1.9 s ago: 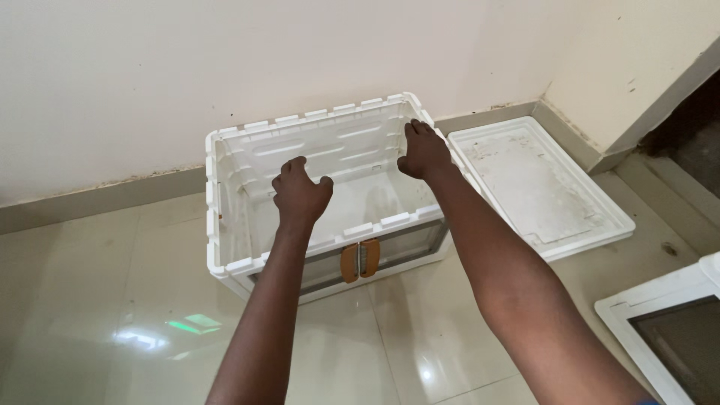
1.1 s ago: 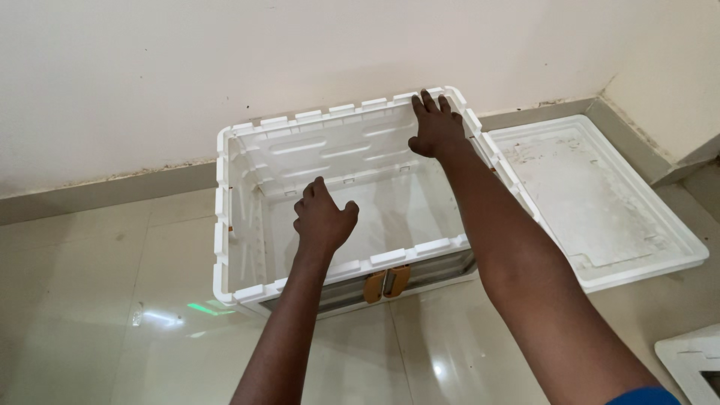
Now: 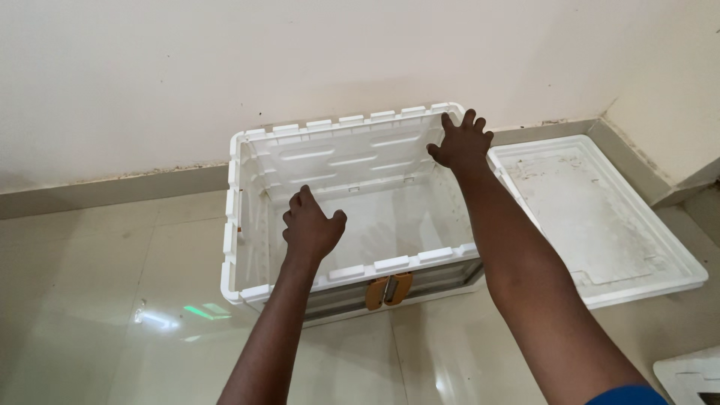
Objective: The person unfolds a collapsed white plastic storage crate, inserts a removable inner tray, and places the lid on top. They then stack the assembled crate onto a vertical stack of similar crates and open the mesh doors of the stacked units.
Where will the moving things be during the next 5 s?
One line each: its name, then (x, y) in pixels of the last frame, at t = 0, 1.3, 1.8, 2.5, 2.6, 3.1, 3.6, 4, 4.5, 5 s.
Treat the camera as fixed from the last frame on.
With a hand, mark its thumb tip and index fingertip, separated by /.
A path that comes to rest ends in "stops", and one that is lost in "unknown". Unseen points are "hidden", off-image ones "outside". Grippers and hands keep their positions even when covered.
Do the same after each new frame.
white plastic storage crate with orange handles: (358, 216) (362, 262) stops
white rectangular rim frame: (587, 216) (587, 216) (587, 216) (560, 235) (557, 232) (559, 228) (576, 223) (617, 211) (610, 190) (514, 169)
left hand: (341, 217)/(303, 188) (433, 187)/(410, 170) (576, 244)/(552, 235) (537, 260)/(520, 259) (526, 259)/(506, 260) (521, 265)/(502, 268) (548, 266)/(526, 260) (562, 262)/(539, 255) (570, 236)/(554, 224) (510, 210)/(487, 202)
right hand: (430, 151)/(447, 116) (500, 212)/(521, 173) (611, 261)/(632, 255) (546, 309)/(559, 296) (532, 314)/(548, 294) (528, 310)/(532, 302) (554, 274)/(570, 276) (601, 258)/(631, 250) (644, 275)/(665, 264) (626, 239)/(636, 219)

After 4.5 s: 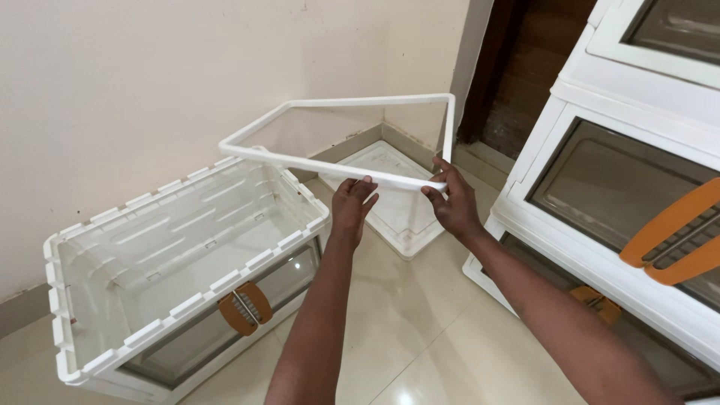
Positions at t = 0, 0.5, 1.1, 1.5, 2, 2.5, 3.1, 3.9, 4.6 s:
white rectangular rim frame: (354, 137) (288, 144) (224, 144) (219, 163) (199, 191) (204, 195) (207, 196) (209, 190) (206, 198)
left hand: (369, 179)/(367, 176) (316, 176)/(301, 176) (200, 200)/(185, 203) (103, 245)/(89, 247) (91, 291)/(80, 291) (104, 291)/(93, 287) (107, 287)/(93, 284) (99, 283)/(89, 279) (101, 292)/(89, 283)
right hand: (422, 189)/(433, 176) (404, 168)/(412, 151) (364, 157)/(366, 140) (356, 177)/(359, 156) (324, 177)/(319, 158) stops

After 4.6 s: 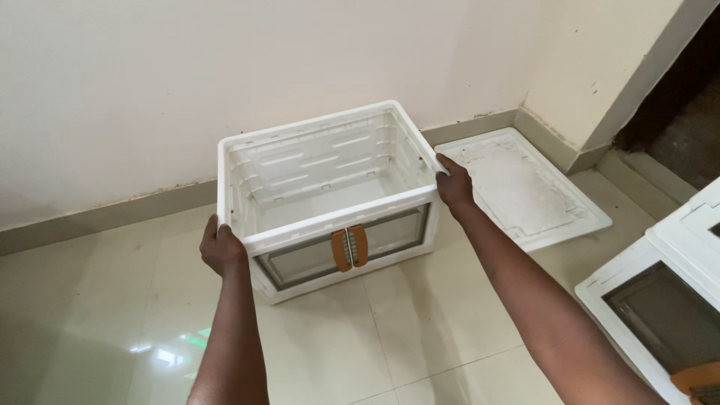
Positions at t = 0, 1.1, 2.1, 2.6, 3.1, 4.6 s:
white plastic storage crate with orange handles: (330, 202) (330, 202) (330, 195) (327, 199) (328, 200) (368, 190)
white rectangular rim frame: (324, 168) (322, 165) (327, 159) (322, 168) (323, 169) (361, 157)
left hand: (223, 228)/(214, 217) (220, 225)/(211, 215) (227, 223)/(218, 210) (326, 220)/(320, 217) (341, 224)/(340, 214) (343, 217)/(339, 215)
right hand: (441, 174)/(441, 156) (432, 171)/(433, 152) (423, 170)/(427, 159) (363, 214)/(356, 202) (363, 215)/(356, 207) (397, 209)/(394, 192)

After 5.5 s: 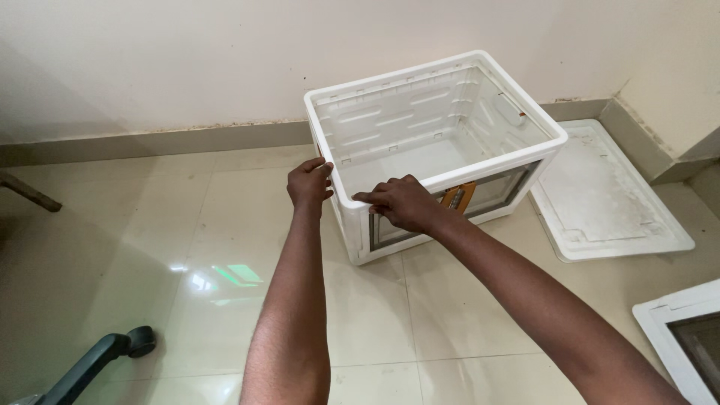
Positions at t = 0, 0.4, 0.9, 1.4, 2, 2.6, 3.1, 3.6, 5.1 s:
white plastic storage crate with orange handles: (428, 155) (425, 157) (420, 168) (401, 178) (402, 173) (411, 180) (419, 183) (420, 182) (414, 178)
white rectangular rim frame: (426, 120) (425, 122) (420, 131) (401, 148) (403, 142) (411, 149) stops
left hand: (329, 166)/(324, 161) (341, 173)/(321, 156) (337, 180)/(323, 165) (406, 186)/(403, 182) (310, 180)/(294, 156) (309, 185)/(297, 178) (314, 182)/(305, 148) (317, 178)/(308, 147) (409, 213)/(408, 202)
right hand: (370, 211)/(353, 201) (418, 197)/(418, 174) (396, 198)/(412, 192) (459, 171)/(462, 158) (513, 168)/(516, 142) (525, 168)/(523, 143) (530, 168)/(530, 133) (532, 166)/(531, 135) (429, 210)/(420, 201)

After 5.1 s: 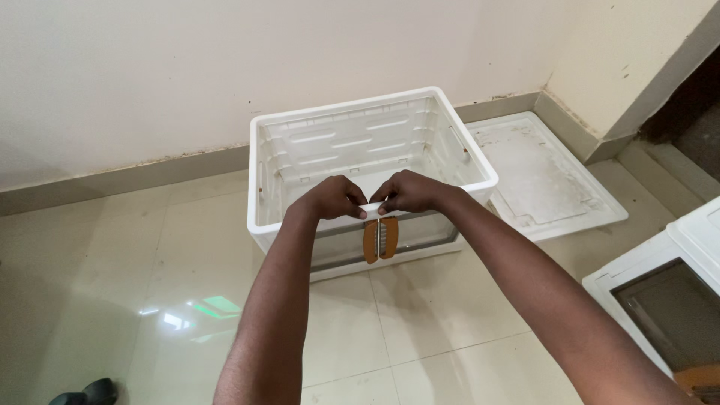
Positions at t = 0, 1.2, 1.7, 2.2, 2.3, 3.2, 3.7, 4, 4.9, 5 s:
white plastic storage crate with orange handles: (367, 182) (360, 161) (358, 160) (350, 163) (348, 166) stops
white rectangular rim frame: (362, 155) (358, 137) (357, 136) (347, 133) (345, 137) (344, 144) stops
white plastic crate lid: (534, 174) (534, 174) (534, 174) (534, 174) (534, 174) (534, 174) (534, 174) (534, 174) (558, 193) (559, 193)
left hand: (363, 218)/(362, 207) (359, 191)/(355, 185) (360, 191)/(356, 186) (344, 187)/(341, 180) (341, 194)/(339, 180) (512, 201)/(500, 203) (501, 210)/(492, 209) (495, 206)/(487, 207) (489, 207)/(485, 211) (489, 208)/(485, 212)
right hand: (382, 213)/(373, 205) (381, 186)/(364, 181) (383, 186)/(365, 180) (360, 186)/(357, 171) (368, 184)/(368, 166) (577, 223)/(566, 238) (548, 260)/(547, 270) (546, 268)/(546, 279) (547, 259)/(551, 273) (550, 255)/(556, 270)

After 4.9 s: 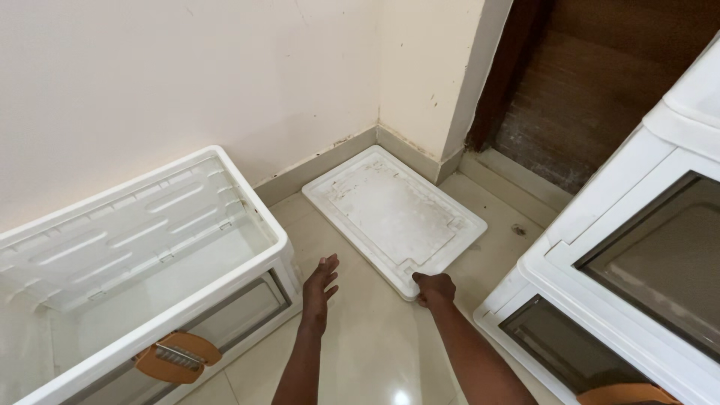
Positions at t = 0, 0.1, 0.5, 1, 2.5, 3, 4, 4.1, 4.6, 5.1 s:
white plastic crate lid: (391, 216) (394, 215) (404, 212) (382, 199) (34, 161) (7, 169) (72, 198) (85, 205) (75, 203) (92, 205)
left hand: (323, 259)/(333, 255) (324, 260)/(333, 256) (333, 260)/(335, 256) (327, 251)/(332, 249) outside outside outside outside outside outside
right hand: (415, 275)/(423, 288) (416, 269)/(428, 282) (435, 264)/(437, 264) (434, 260)/(437, 255) (239, 176)/(249, 158) (216, 175)/(234, 152) (237, 189)/(254, 165) (250, 191)/(267, 175) (244, 187)/(269, 177) (249, 191)/(283, 178)

